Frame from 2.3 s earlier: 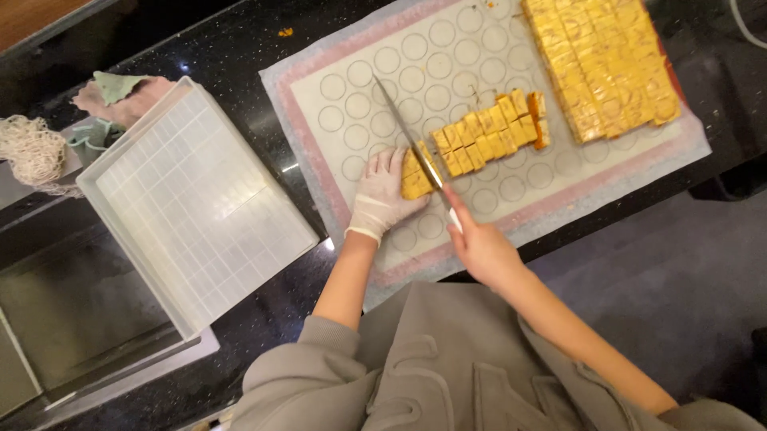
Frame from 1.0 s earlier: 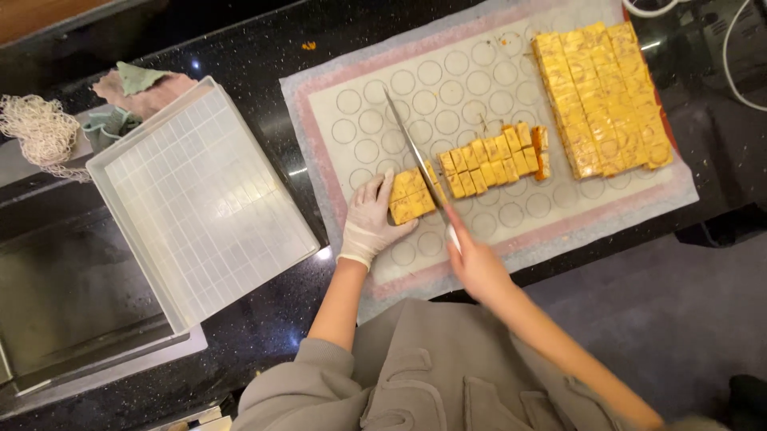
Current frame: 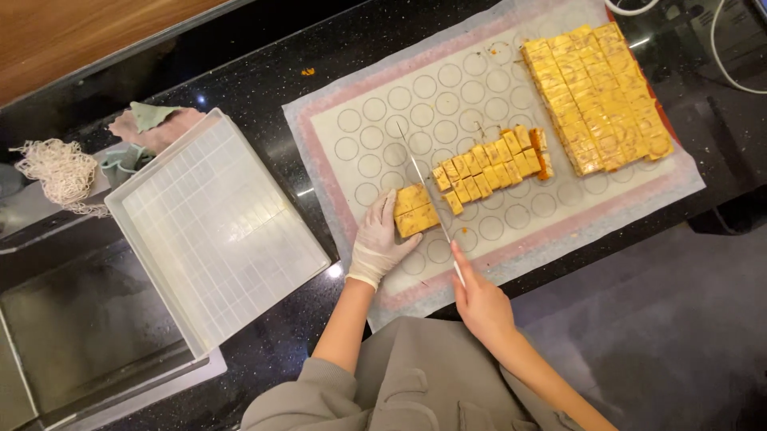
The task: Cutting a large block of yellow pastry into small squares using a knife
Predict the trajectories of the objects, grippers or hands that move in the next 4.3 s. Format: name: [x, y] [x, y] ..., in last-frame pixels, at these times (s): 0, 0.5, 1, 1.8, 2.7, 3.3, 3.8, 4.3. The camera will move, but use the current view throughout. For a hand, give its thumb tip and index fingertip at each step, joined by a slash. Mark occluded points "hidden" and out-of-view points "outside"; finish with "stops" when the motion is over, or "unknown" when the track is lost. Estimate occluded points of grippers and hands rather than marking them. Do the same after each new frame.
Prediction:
white-handled knife: [430, 201] [426, 205] [426, 207] [428, 203] [420, 208] [426, 208] [421, 203] [434, 227]
left hand: [421, 238]/[394, 191] [422, 236]/[396, 191] [422, 238]/[395, 192] [429, 181]/[411, 137] [416, 171]/[418, 139] [420, 245]/[396, 189] stops
right hand: [454, 281]/[452, 244] [454, 282]/[454, 244] [451, 284]/[453, 246] [451, 284]/[451, 242] [441, 282]/[439, 244] [448, 285]/[453, 282] [444, 278]/[458, 283] [462, 302]/[476, 303]

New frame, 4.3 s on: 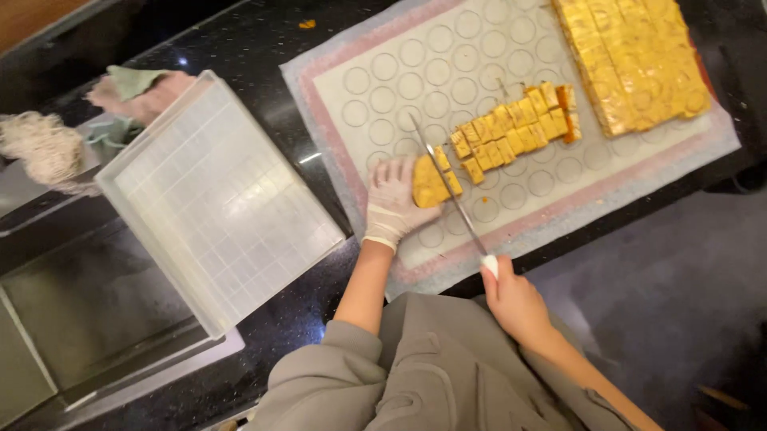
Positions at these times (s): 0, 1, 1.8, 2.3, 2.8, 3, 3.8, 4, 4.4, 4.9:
white-handled knife: [453, 195] [449, 156] [443, 158] [437, 163] [435, 159] [441, 158] [429, 165] [442, 159] stops
left hand: [438, 211]/[413, 156] [438, 207]/[410, 155] [438, 208]/[408, 154] [442, 215]/[395, 166] [441, 217]/[397, 166] [438, 216]/[397, 166] [432, 210]/[404, 152] [434, 215]/[404, 158] stops
right hand: [484, 273]/[497, 272] [483, 238]/[491, 241] [482, 240]/[490, 240] [471, 239]/[480, 240] [471, 236]/[480, 236] [476, 234]/[484, 236] [472, 240]/[478, 244] [476, 238]/[484, 242] [477, 236]/[485, 238] [475, 239]/[480, 242]

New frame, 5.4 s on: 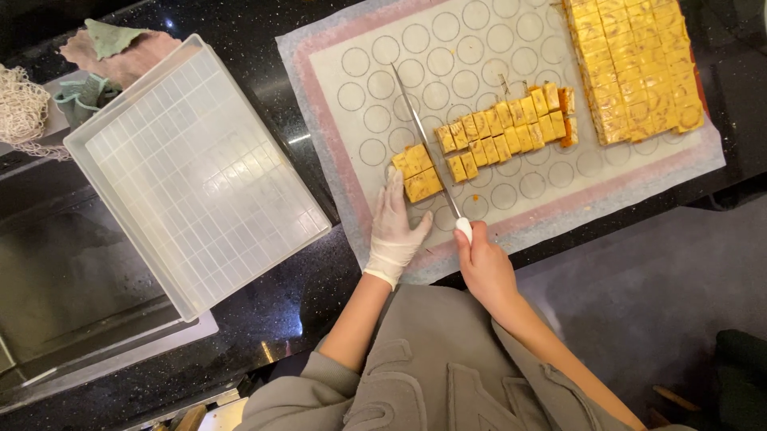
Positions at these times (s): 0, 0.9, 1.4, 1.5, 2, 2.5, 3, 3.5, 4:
white-handled knife: [431, 153] [425, 162] [423, 163] [422, 162] [406, 133] [408, 142] [401, 131] [408, 142] [430, 162]
left hand: [429, 216]/[399, 171] [424, 203]/[399, 141] [423, 203]/[403, 139] [424, 204]/[405, 137] [421, 201]/[397, 137] [427, 201]/[390, 137] [427, 201]/[396, 135] [435, 209]/[396, 146] [423, 211]/[375, 140]
right hand: [458, 232]/[466, 236] [458, 243]/[465, 247] [458, 243]/[468, 248] [455, 244]/[468, 250] [441, 214]/[458, 216] [445, 218]/[461, 218] [435, 206]/[452, 201] [443, 218]/[458, 213] [462, 245]/[472, 247]

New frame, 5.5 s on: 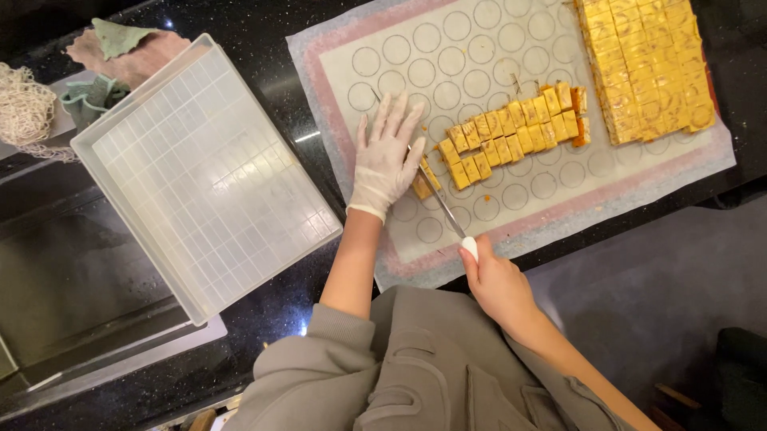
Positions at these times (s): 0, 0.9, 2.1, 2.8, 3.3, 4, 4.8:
white-handled knife: [424, 176] [424, 173] [407, 155] [453, 219] [495, 194] [601, 170] [666, 119]
short chunk of yellow pastry strips: [423, 181] [423, 181] [425, 186] [424, 189] [437, 183] [451, 177] [454, 174]
left hand: [422, 143]/[422, 108] [419, 167]/[390, 107] [431, 209]/[392, 142] [434, 213]/[394, 146] [445, 210]/[412, 145] [475, 200]/[426, 139] [582, 142]/[587, 119]
right hand: [461, 252]/[474, 257] [455, 248]/[469, 248] [442, 229]/[453, 220] [484, 289]/[493, 293] [528, 281]/[527, 281] [656, 238]/[655, 252] [716, 199]/[704, 210]

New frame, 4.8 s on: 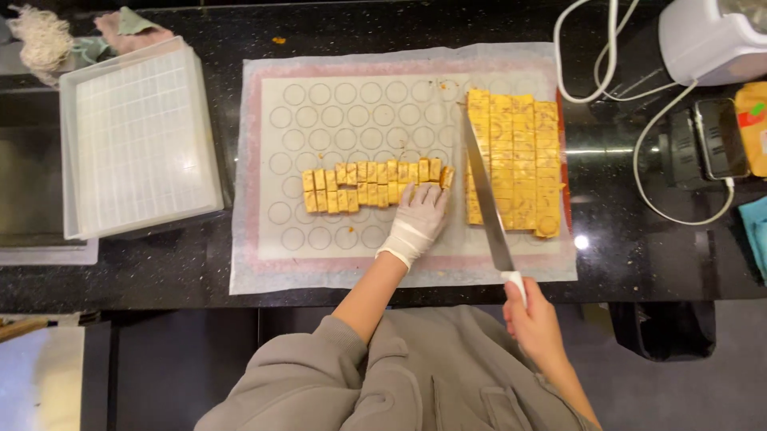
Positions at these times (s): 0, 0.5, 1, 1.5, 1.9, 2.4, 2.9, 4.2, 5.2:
white-handled knife: [489, 206] [505, 217] [525, 225] [522, 226] [520, 225] [526, 228] [526, 232] [510, 232] [514, 222]
left hand: [437, 208]/[445, 191] [441, 218]/[457, 173] [439, 218]/[457, 173] [442, 218]/[473, 184] [464, 195]/[448, 177] [445, 179]/[448, 174] [437, 167]/[437, 158] [442, 211]/[449, 212] [429, 231]/[415, 186]
right hand: [511, 286]/[506, 295] [516, 298]/[511, 306] [527, 305]/[520, 317] [528, 304]/[519, 315] [523, 303]/[519, 321] [527, 305]/[519, 323] [526, 309]/[517, 321] [518, 309]/[510, 319] [545, 296]/[544, 304]

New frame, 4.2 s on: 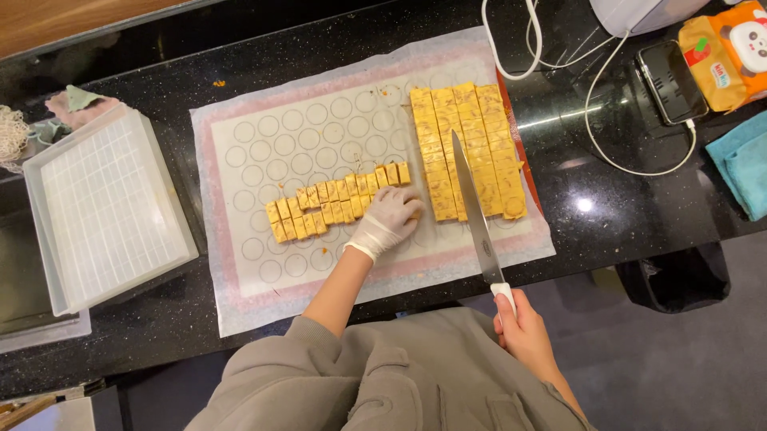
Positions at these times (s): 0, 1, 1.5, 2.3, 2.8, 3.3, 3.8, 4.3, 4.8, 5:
white-handled knife: [478, 223] [481, 212] [471, 216] [450, 272] [456, 298] [475, 278] [500, 289] [503, 231] [498, 201] [496, 199]
double row of cut yellow pastry pieces: [340, 200] [341, 202] [338, 203] [342, 203] [334, 217] [328, 217] stops
small yellow pastry piece: [409, 201] [408, 198] [408, 198] [407, 198] [397, 223] [403, 213] [396, 217] [397, 229] stops
left hand: [411, 214]/[418, 214] [403, 237]/[380, 196] [365, 219]/[324, 193] [383, 241]/[359, 201] [365, 248]/[350, 217] [379, 242]/[354, 216] [404, 234]/[402, 216] [410, 231]/[348, 215] stops
right hand: [500, 298]/[496, 309] [524, 280]/[526, 288] [515, 281]/[515, 289] [473, 341]/[481, 342] [486, 362]/[495, 374] [512, 336]/[520, 351] [549, 345]/[561, 364] [581, 260]/[581, 240] [574, 205]/[573, 190] [569, 205]/[569, 188]

